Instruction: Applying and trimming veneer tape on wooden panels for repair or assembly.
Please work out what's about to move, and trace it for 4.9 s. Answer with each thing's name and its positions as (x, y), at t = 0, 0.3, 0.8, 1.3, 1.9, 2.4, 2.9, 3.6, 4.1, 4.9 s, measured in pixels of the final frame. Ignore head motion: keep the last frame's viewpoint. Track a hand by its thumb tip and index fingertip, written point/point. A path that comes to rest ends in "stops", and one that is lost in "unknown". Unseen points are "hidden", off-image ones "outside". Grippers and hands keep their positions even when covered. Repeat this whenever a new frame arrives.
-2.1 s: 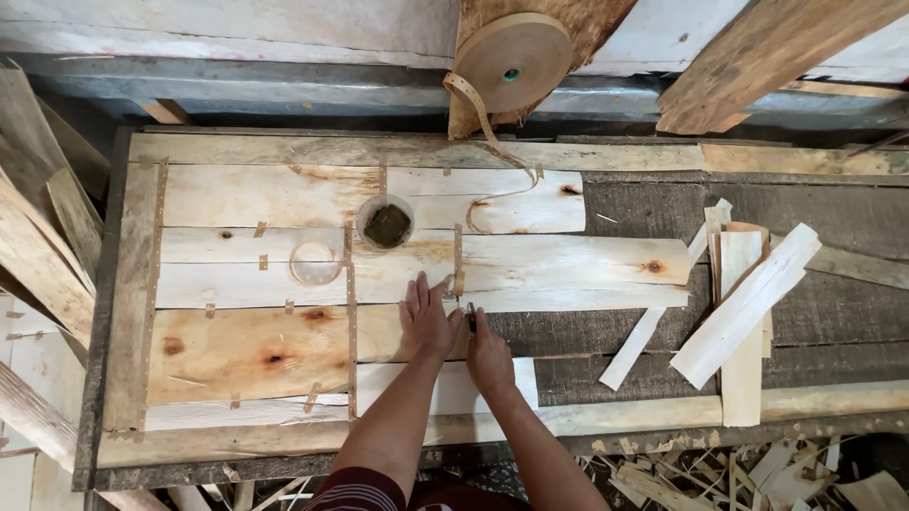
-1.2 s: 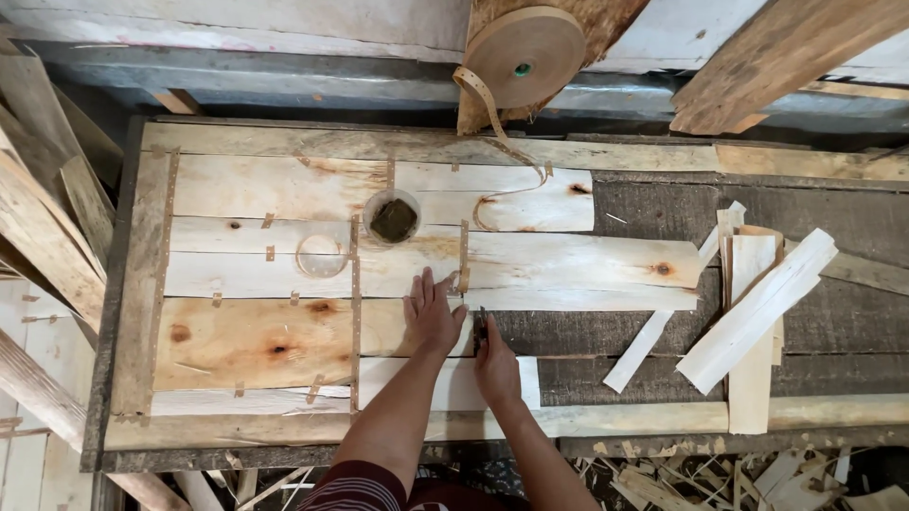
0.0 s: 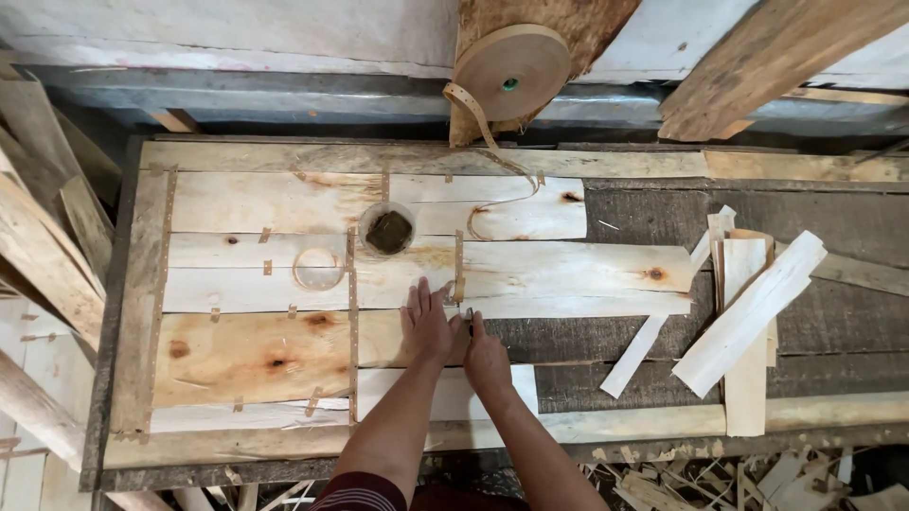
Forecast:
red utility knife: (472, 324) (467, 328) (470, 340) (468, 331) (468, 337) (468, 326) (467, 330) (492, 302) stops
left hand: (460, 318)/(445, 287) (458, 318)/(443, 285) (458, 317)/(442, 286) (458, 317)/(442, 285) (459, 316)/(443, 285) (456, 317)/(440, 287) (458, 315)/(442, 284) (459, 318)/(445, 283) (468, 335)/(456, 312) (467, 309)/(459, 312)
right hand: (477, 341)/(482, 311) (472, 347)/(477, 315) (471, 361)/(480, 325) (470, 347)/(479, 317) (469, 360)/(479, 324) (469, 339)/(477, 311) (471, 348)/(477, 316) (489, 314)/(495, 298) stops

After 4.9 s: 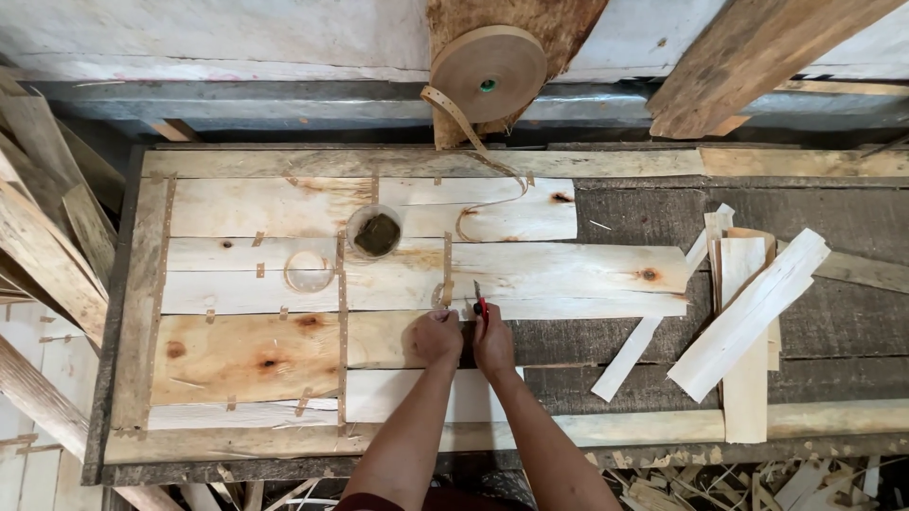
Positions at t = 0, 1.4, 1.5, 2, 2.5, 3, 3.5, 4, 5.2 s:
left hand: (455, 312)/(448, 316) (443, 316)/(444, 314) (459, 314)/(453, 316) (452, 326)/(444, 312) (453, 337)/(448, 309) (455, 342)/(446, 309) (449, 333)/(447, 308) (448, 336)/(455, 312) (461, 326)/(458, 293)

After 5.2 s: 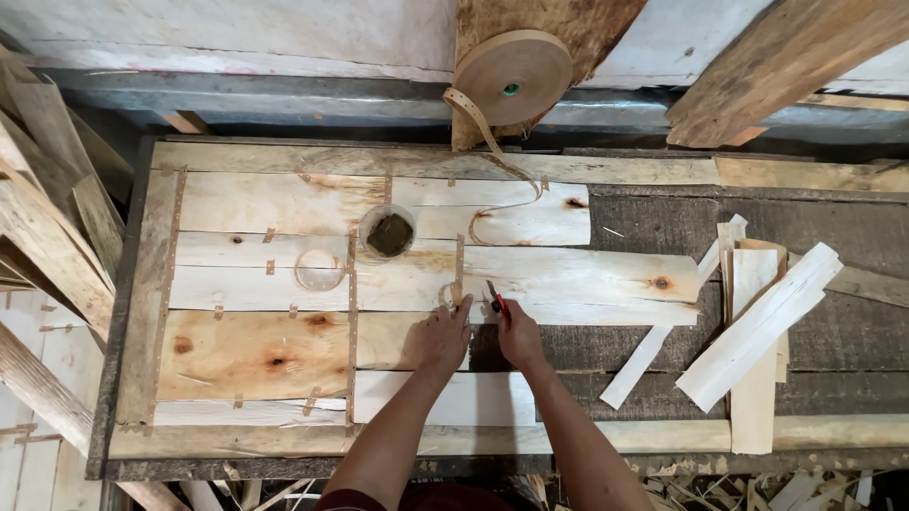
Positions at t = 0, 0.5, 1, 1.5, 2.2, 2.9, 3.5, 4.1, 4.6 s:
red utility knife: (498, 302) (482, 286) (485, 287) (487, 307) stops
left hand: (471, 328)/(468, 295) (469, 333)/(465, 298) (474, 345)/(470, 308) (469, 344)/(468, 314) (468, 342)/(469, 315) (468, 343)/(470, 315) (468, 345)/(464, 321) stops
right hand: (500, 312)/(499, 303) (488, 295)/(487, 283) (491, 297)/(489, 287) (500, 310)/(485, 298) stops

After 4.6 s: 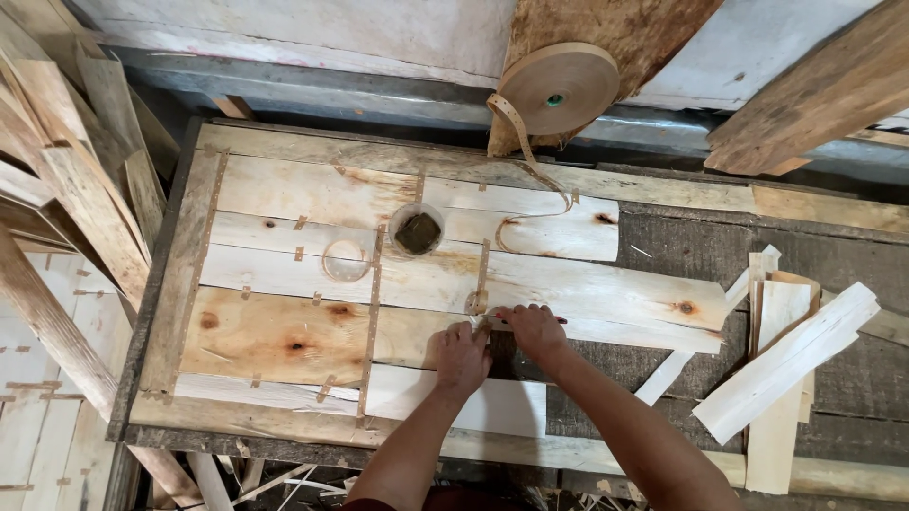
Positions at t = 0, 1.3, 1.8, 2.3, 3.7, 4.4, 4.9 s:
red utility knife: (508, 317) (504, 336) (493, 336) stops
right hand: (517, 325)/(504, 307) (506, 351)/(511, 323) (493, 342)/(504, 323) stops

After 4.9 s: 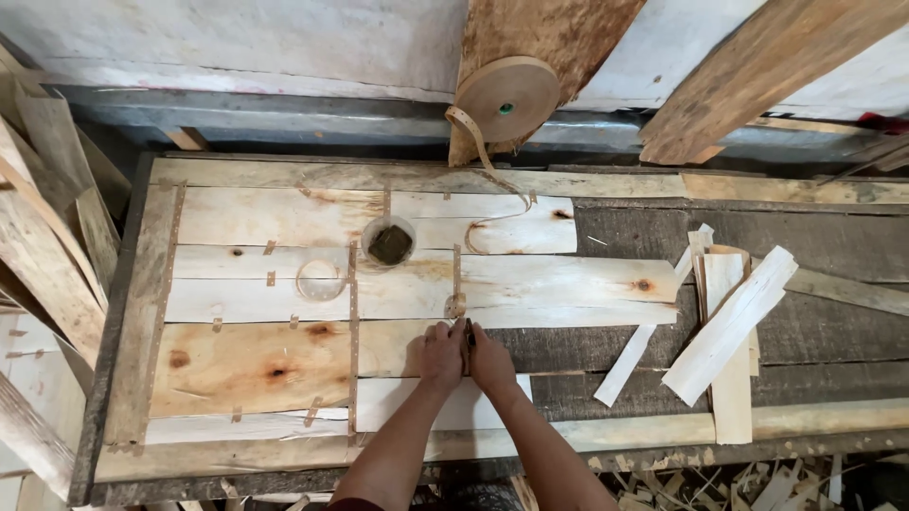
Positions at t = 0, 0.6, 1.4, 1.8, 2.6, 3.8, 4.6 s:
red utility knife: (470, 335) (477, 334) (477, 334) (479, 335) (487, 331) (501, 320) (492, 312)
left hand: (458, 350)/(460, 318) (458, 345)/(455, 315) (459, 348)/(456, 314) (460, 350)/(456, 314) (455, 344)/(460, 316) (451, 336)/(457, 312) (447, 334)/(454, 311)
right hand: (470, 341)/(477, 324) (479, 344)/(483, 321) (483, 345)/(484, 319) (483, 345)/(483, 320) (492, 343)/(492, 318) (498, 333)/(479, 307) (499, 318)/(477, 305)

